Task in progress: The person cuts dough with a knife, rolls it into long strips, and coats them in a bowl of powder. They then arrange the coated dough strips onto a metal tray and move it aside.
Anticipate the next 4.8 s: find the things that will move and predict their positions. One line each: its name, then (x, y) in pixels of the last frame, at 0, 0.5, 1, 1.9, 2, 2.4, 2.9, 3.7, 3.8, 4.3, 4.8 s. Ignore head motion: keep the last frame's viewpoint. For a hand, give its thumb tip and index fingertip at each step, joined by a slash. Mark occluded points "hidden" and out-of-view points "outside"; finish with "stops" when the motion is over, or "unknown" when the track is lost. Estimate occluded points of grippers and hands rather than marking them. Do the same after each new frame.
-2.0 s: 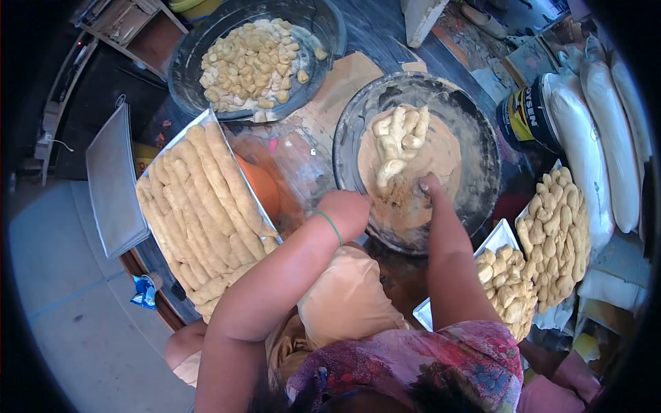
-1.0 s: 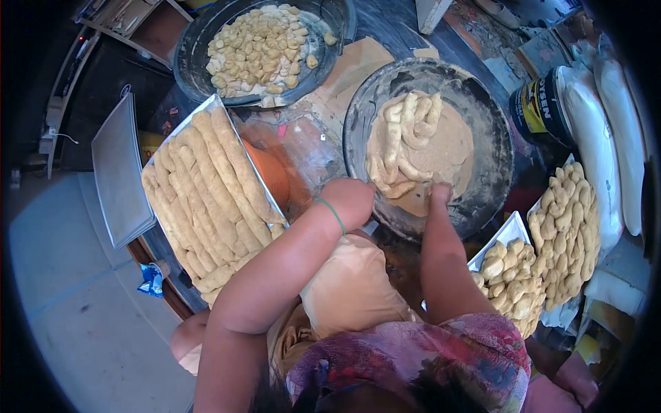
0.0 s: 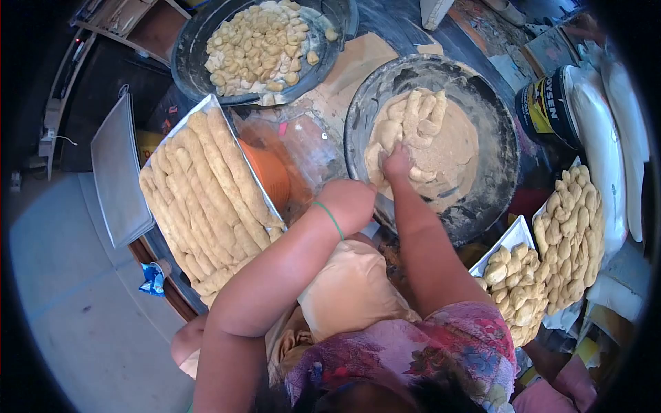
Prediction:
long dough strip: (385, 147) (432, 142) (391, 147) outside hidden hidden hidden (106, 364) (114, 369) (129, 387) (138, 385)
left hand: (370, 208)/(363, 199) (370, 209)/(362, 200) (372, 208)/(364, 199) (470, 173)/(455, 97) (513, 187)/(495, 119) (486, 226)/(480, 214) unknown
right hand: (391, 150)/(399, 142) (457, 132)/(443, 121) (382, 170)/(396, 152) (523, 127)/(496, 80) unknown

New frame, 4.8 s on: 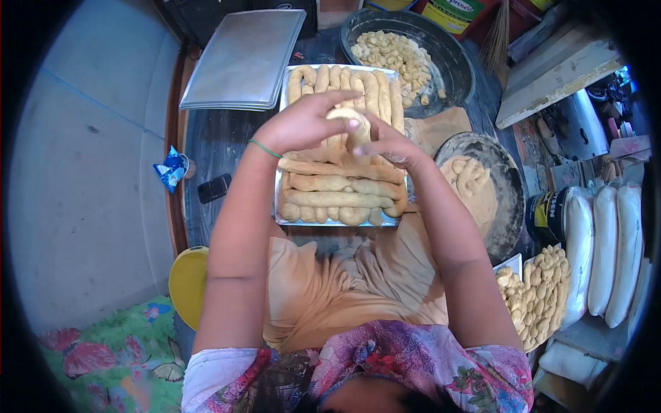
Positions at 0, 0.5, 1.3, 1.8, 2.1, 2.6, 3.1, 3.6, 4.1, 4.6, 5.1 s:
long dough strip: (346, 153) (353, 149) (346, 156) (349, 157) (375, 161) (342, 158) (345, 156) (347, 158) (373, 156) stops
left hand: (360, 127)/(357, 95) (320, 160)/(312, 137) (301, 131)/(301, 124) (334, 140)/(329, 120) (324, 172)/(336, 140) (290, 136)/(281, 128) (292, 146)/(294, 139) (329, 152)/(329, 128) (369, 147)/(366, 121) (394, 164)/(398, 137) (491, 181)/(490, 166)
right hand: (356, 151)/(348, 111) (397, 153)/(394, 136) (391, 149)/(392, 137) (374, 132)/(380, 114) (329, 159)/(336, 132) (397, 151)/(414, 132) (398, 159)/(406, 137) (375, 149)/(379, 132) (453, 108)/(462, 88) (443, 226)/(444, 229) (433, 193)/(430, 188)

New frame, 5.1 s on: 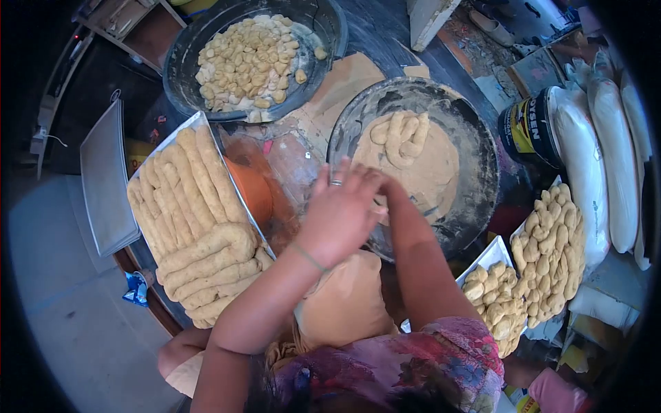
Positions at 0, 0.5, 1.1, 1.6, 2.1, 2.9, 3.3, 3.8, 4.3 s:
long dough strip: (404, 141) (402, 135) (458, 133) (383, 170) (393, 166) (391, 162) (392, 164) (393, 171) (395, 59)
left hand: (378, 212)/(373, 179) (382, 238)/(375, 221) (346, 243)/(339, 230) (348, 243)/(339, 230) (341, 240)/(332, 228) (341, 238)/(333, 227) (339, 237)/(331, 226) (357, 216)/(357, 187) (514, 79)/(473, 86)
right hand: (361, 184)/(356, 180) (399, 152)/(409, 147) (487, 135)/(476, 108) (387, 166)/(402, 151) (416, 166)/(417, 161) (389, 189)/(396, 185) (368, 184)/(376, 182) (406, 177)/(407, 157) (363, 188)/(374, 164)

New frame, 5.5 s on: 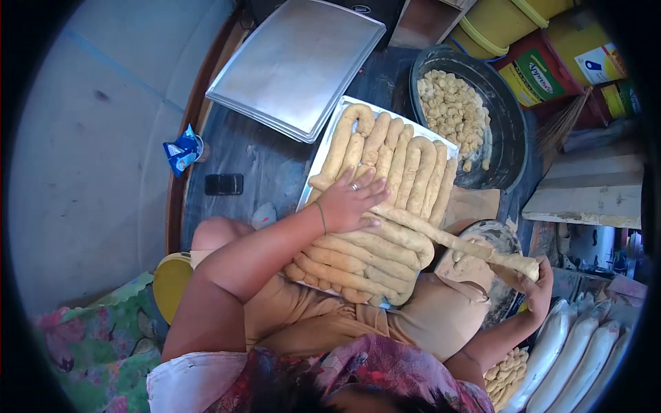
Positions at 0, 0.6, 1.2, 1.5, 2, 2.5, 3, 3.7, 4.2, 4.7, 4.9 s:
long dough strip: (449, 240) (450, 227) (459, 235) (449, 232) (384, 204) (378, 187) (375, 198) (367, 195) (380, 199) (381, 203) (389, 207)
left hand: (379, 221)/(387, 188) (388, 201)/(392, 167) (365, 198)/(373, 165) (377, 182)/(384, 126) (373, 168)/(367, 148) (312, 174)/(315, 149) (305, 141)/(304, 137) (283, 137)/(287, 128) (347, 172)/(356, 148) (354, 181)/(366, 169) (376, 197)/(383, 170)
right hand: (522, 272)/(530, 264) (519, 252)/(528, 245) (533, 259)/(540, 253) (495, 248)/(496, 232) (406, 216)/(412, 184) (438, 217)/(436, 206) (433, 215)/(429, 206) (410, 226)/(430, 199) (437, 212)/(448, 193) (408, 215)/(417, 188) (401, 220)/(412, 193)

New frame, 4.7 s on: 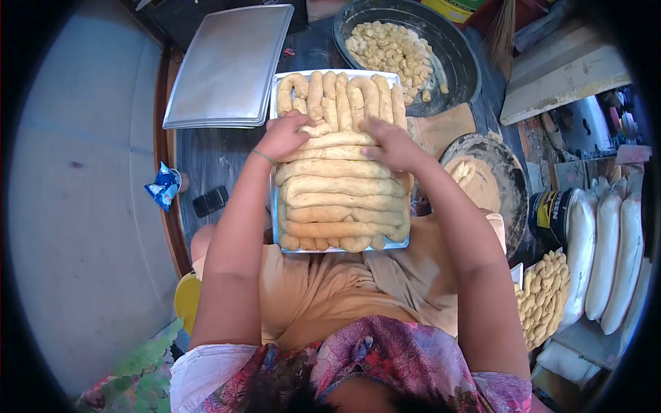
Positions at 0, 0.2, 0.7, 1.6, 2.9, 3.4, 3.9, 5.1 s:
long dough strip: (337, 145) (346, 145) (367, 144) stops
long dough strip: (463, 172) (463, 172) (463, 172) (458, 183) (548, 188) (457, 182) (464, 181) (508, 200)
left hand: (305, 135)/(312, 122) (330, 140)/(326, 115) (375, 173)/(373, 140) (485, 209)/(486, 193) (499, 203)/(494, 190) (489, 200)/(482, 188) (480, 196)/(475, 186) (517, 202)/(519, 186)
right hand: (366, 144)/(366, 119) (362, 152)/(363, 125) (492, 121)/(494, 113) (466, 174)/(463, 169) (568, 189)/(566, 180) (436, 211)/(439, 205) (439, 192)/(438, 190) (522, 203)/(518, 178)

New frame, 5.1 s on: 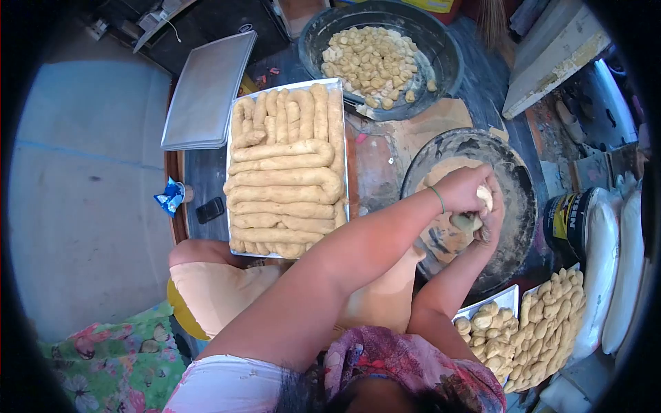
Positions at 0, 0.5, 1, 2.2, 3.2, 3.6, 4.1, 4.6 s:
long dough strip: (477, 204) (496, 130) (346, 137) (255, 124) (264, 128) (252, 125) stops
left hand: (482, 205)/(485, 184) (404, 189)/(397, 172) (274, 150)/(273, 132) (222, 129)/(224, 114) (212, 128)/(215, 118) (231, 117)/(229, 111) (238, 124)/(235, 112) (234, 118)/(230, 113)
right hand: (488, 207)/(492, 174) (582, 123)/(578, 93) (394, 119)/(408, 101) (299, 126)/(298, 107) (324, 124)/(332, 121) (259, 119)/(273, 102) (270, 120)/(270, 101) (279, 128)/(280, 112)

